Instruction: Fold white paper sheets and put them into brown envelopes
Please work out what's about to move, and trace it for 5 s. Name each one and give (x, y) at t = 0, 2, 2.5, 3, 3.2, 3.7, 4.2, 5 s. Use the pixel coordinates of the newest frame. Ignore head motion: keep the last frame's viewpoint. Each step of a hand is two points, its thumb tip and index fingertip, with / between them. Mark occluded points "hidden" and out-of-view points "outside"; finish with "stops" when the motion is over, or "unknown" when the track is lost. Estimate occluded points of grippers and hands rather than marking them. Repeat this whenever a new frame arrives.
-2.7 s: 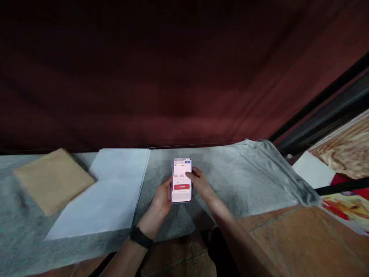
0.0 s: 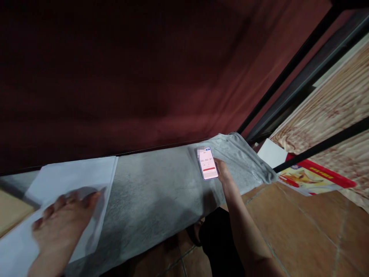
smartphone in purple case: (208, 164) (219, 167) stops
white paper sheet: (66, 204) (76, 206) (140, 199) (154, 188) (154, 187) (154, 188) stops
right hand: (210, 157)/(210, 163) (218, 160)/(221, 157) (163, 199)/(159, 181) (177, 187)/(172, 179) (181, 182)/(180, 169) (157, 193)/(154, 183) (161, 188)/(165, 174) (161, 191)/(163, 177)

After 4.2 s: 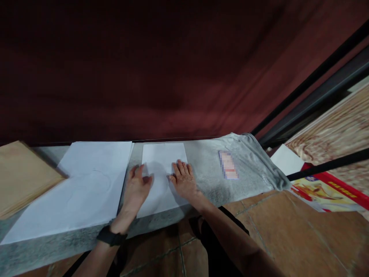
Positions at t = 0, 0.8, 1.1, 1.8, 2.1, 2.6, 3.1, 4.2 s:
right hand: (170, 177)/(174, 165) (170, 180)/(172, 167) (165, 179)/(166, 167) (180, 174)/(183, 163) (171, 181)/(171, 168) (177, 178)/(178, 166) (178, 176)/(179, 165) (164, 176)/(165, 164)

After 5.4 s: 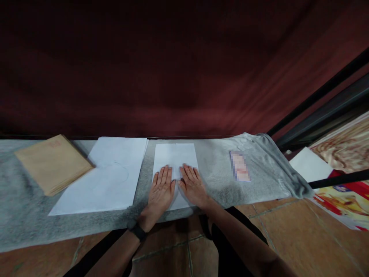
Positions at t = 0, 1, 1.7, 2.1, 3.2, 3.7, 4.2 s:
white paper sheet: (176, 174) (176, 174) (176, 175) (174, 171) (177, 164) stops
left hand: (173, 182)/(171, 169) (169, 171)/(169, 161) (146, 197)/(162, 183) (155, 188)/(161, 191) (157, 171)/(155, 177) (157, 172)/(155, 170) (162, 172)/(163, 165)
right hand: (179, 182)/(181, 168) (183, 167)/(182, 158) (204, 188)/(193, 175) (200, 182)/(193, 181) (198, 167)/(198, 171) (198, 169)/(198, 170) (184, 168)/(184, 160)

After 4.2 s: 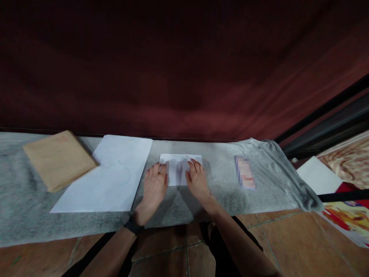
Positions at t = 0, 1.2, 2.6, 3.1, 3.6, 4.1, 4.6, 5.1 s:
left hand: (166, 175)/(167, 167) (171, 176)/(166, 164) (171, 175)/(165, 162) (165, 175)/(160, 165) (181, 174)/(178, 164) (185, 168)/(182, 158) (178, 168)/(173, 158) (172, 172)/(167, 160)
right hand: (189, 171)/(188, 163) (193, 167)/(198, 158) (195, 168)/(200, 158) (182, 175)/(185, 163) (181, 171)/(181, 161) (184, 169)/(183, 159) (187, 167)/(191, 158) (196, 168)/(201, 158)

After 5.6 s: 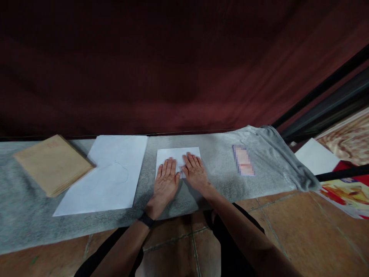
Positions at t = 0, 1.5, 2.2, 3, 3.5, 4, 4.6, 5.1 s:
left hand: (177, 173)/(174, 161) (178, 176)/(171, 162) (178, 176)/(172, 162) (199, 177)/(191, 164) (203, 175)/(192, 163) (186, 173)/(183, 161) (175, 165)/(172, 153) (171, 167)/(165, 155)
right hand: (184, 168)/(184, 156) (198, 162)/(200, 153) (201, 164)/(199, 163) (201, 164)/(200, 167) (200, 164)/(201, 167) (202, 160)/(201, 160) (182, 163)/(184, 153) (190, 161)/(194, 150)

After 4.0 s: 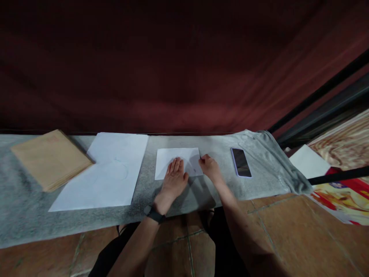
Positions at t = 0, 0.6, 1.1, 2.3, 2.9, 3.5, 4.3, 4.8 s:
left hand: (184, 174)/(182, 161) (173, 165)/(171, 154) (170, 167)/(164, 155) (182, 177)/(179, 164) (181, 177)/(179, 164) (181, 175)/(178, 163) (179, 168)/(178, 156) (172, 167)/(166, 156)
right hand: (200, 161)/(199, 161) (181, 163)/(183, 153) (189, 161)/(193, 151) (194, 161)/(197, 153) (199, 163)/(198, 161) (199, 167)/(198, 169) (181, 158)/(179, 154) (181, 164)/(184, 154)

